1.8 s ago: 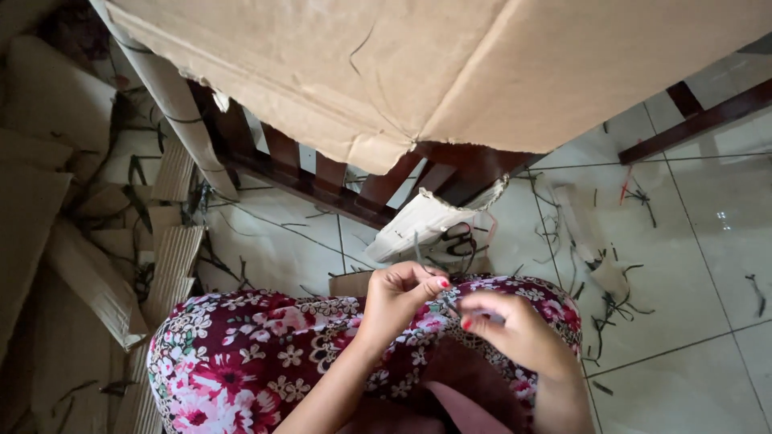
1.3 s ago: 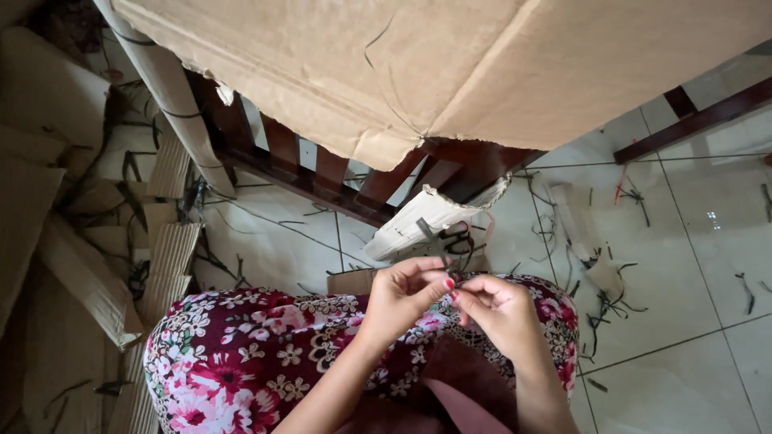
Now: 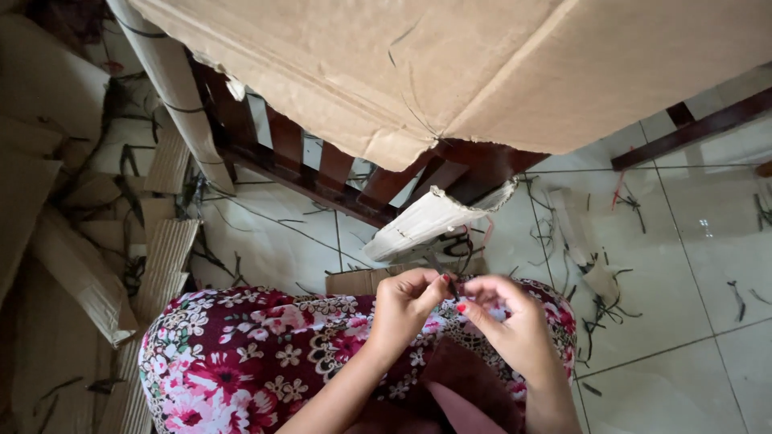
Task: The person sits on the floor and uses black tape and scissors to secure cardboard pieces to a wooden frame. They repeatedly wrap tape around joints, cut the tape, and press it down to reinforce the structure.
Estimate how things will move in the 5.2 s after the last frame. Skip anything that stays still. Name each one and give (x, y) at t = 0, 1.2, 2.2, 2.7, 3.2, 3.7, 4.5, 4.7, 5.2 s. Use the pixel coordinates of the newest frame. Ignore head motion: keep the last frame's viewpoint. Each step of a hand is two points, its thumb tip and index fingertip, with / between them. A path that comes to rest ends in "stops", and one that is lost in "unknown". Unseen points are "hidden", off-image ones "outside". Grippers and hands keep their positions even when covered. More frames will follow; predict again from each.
black plastic tie strip: (454, 287) (460, 301) (462, 299) (452, 270) (483, 268) (461, 287) (472, 275) (458, 307) (451, 277)
left hand: (445, 279)/(448, 295) (450, 287)/(451, 292) (459, 305)/(452, 263) (425, 267)/(422, 246) (439, 277)/(450, 264) (455, 283)/(464, 293) (432, 306)/(437, 314) (415, 270)/(465, 277) (431, 278)/(463, 291)
right hand: (465, 311)/(466, 291) (464, 300)/(458, 294) (465, 300)/(462, 303) (485, 284)/(481, 281) (499, 279)/(492, 291) (454, 291)/(456, 292) (513, 259)/(507, 267) (484, 271)/(494, 245) (472, 267)/(462, 264)

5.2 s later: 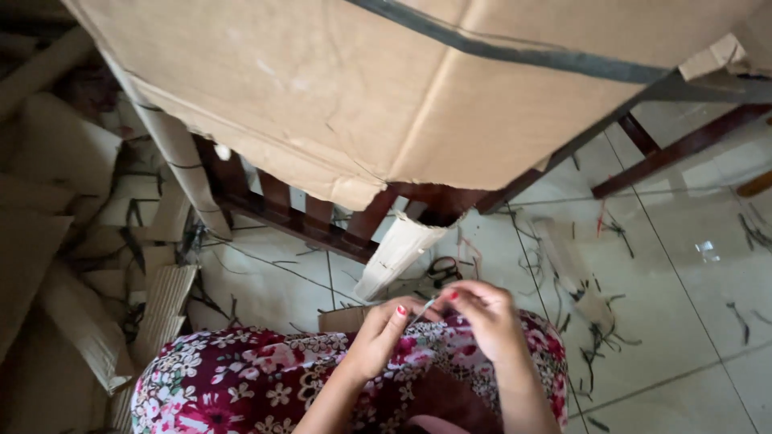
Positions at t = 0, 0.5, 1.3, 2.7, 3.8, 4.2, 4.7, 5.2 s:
curved pale cardboard piece: (399, 252) (399, 252) (463, 306) (461, 355) (461, 355) (449, 362) (402, 247) (407, 247)
black plastic tie strip: (428, 307) (519, 221) (496, 189) (391, 209) (365, 265) (361, 264) (373, 263) (389, 266)
left hand: (405, 308)/(440, 320) (422, 280)/(380, 239) (428, 328)/(423, 319) (393, 240)/(399, 219) (358, 264)/(360, 257) (355, 265)/(355, 253) (361, 267)/(362, 259) (381, 261)/(373, 260)
right hand: (450, 298)/(441, 295) (542, 243)/(551, 227) (517, 191)/(514, 183) (464, 188)/(463, 164) (459, 292)/(452, 268) (437, 344)/(429, 312) (405, 260)/(435, 237) (432, 264)/(433, 230)

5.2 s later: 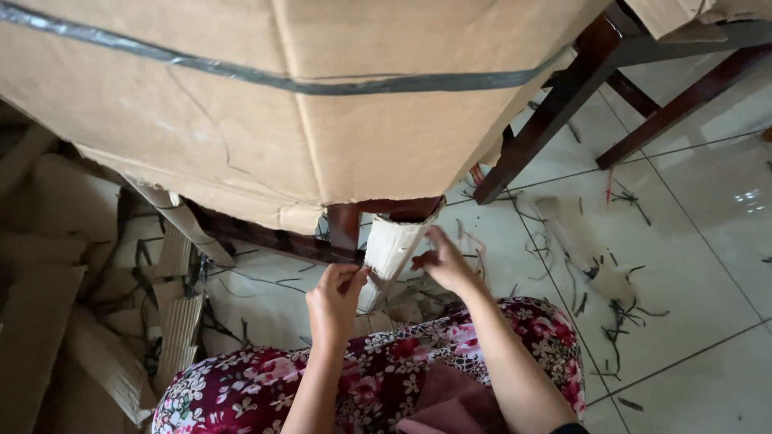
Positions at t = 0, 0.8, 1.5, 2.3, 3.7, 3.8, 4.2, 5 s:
curved pale cardboard piece: (390, 253) (384, 256) (380, 248) (365, 244) stops
black plastic tie strip: (373, 275) (376, 258) (393, 256) (428, 251) (406, 250) (405, 250) (403, 251) (406, 238)
left hand: (364, 271)/(357, 270) (343, 259)/(344, 258) (374, 278)/(368, 277) (400, 252)/(403, 250) (405, 285)/(402, 265) (397, 277)/(395, 270) (381, 260)/(380, 266) (393, 262)/(375, 252)
right hand: (424, 265)/(421, 231) (432, 248)/(435, 234) (393, 247)/(417, 245) (427, 263)/(415, 265) (412, 260)/(403, 259) (404, 271)/(396, 263) (402, 282)/(404, 280) (405, 243)/(409, 253)

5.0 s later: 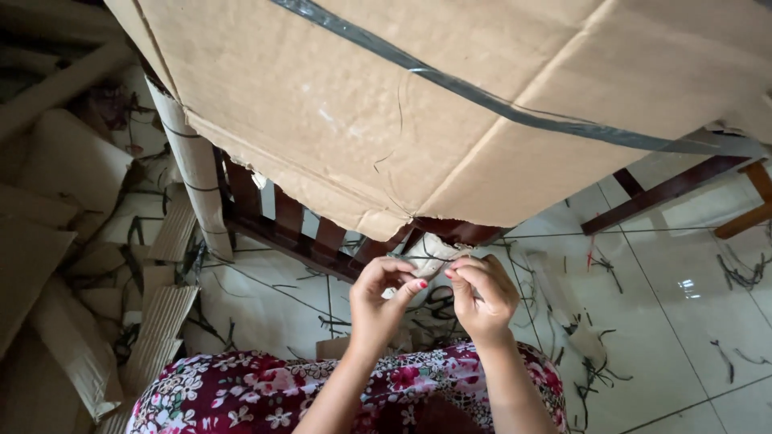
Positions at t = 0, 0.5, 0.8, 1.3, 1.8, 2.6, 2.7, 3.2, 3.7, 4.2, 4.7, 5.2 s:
black-handled scissors: hidden hidden hidden hidden hidden hidden hidden hidden (436, 299) (434, 306) (484, 331) (498, 377)
left hand: (431, 281)/(414, 268) (432, 262)/(428, 258) (437, 256)/(435, 258) (433, 259)/(435, 257) (431, 258)/(435, 255) (435, 269)/(443, 268) (442, 277)/(447, 267) (407, 260)/(402, 262) (412, 406)/(421, 397) (410, 410)/(419, 406) (487, 368)/(469, 331) (447, 331)/(424, 315)
right hand: (449, 264)/(450, 274) (449, 266)/(451, 275) (449, 271)/(451, 278) (445, 263)/(454, 268) (445, 264)/(449, 263) (446, 274)/(441, 281) (447, 271)/(437, 276) (465, 270)/(475, 261) (454, 308)/(447, 304) (458, 303)/(453, 299) (517, 367)/(519, 358) (518, 400)/(492, 400)

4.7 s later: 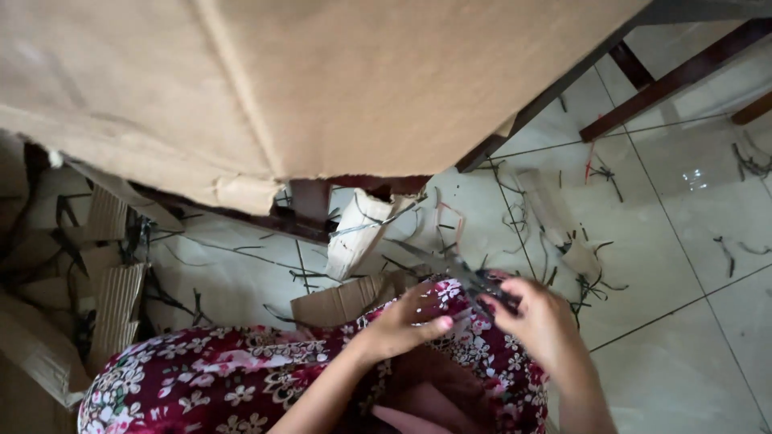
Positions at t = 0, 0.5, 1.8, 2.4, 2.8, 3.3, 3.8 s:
black-handled scissors: (458, 275) (473, 323) (423, 293) (434, 293) (446, 296) (416, 283) (449, 292)
black plastic tie strip: (378, 222) (378, 222) (362, 229) (361, 229) (362, 228) (364, 228) (370, 221)
left hand: (453, 324)/(440, 278) (397, 296)/(375, 277) (347, 252)/(355, 250) (337, 254)/(339, 250) (335, 255)/(337, 258) (345, 259)/(347, 262) (353, 287)/(366, 277)
right hand: (495, 308)/(498, 298) (493, 346)/(469, 344) (470, 350)/(426, 336) (457, 343)/(444, 325) (475, 314)/(453, 322) (442, 335)/(440, 325) (474, 324)/(463, 327)

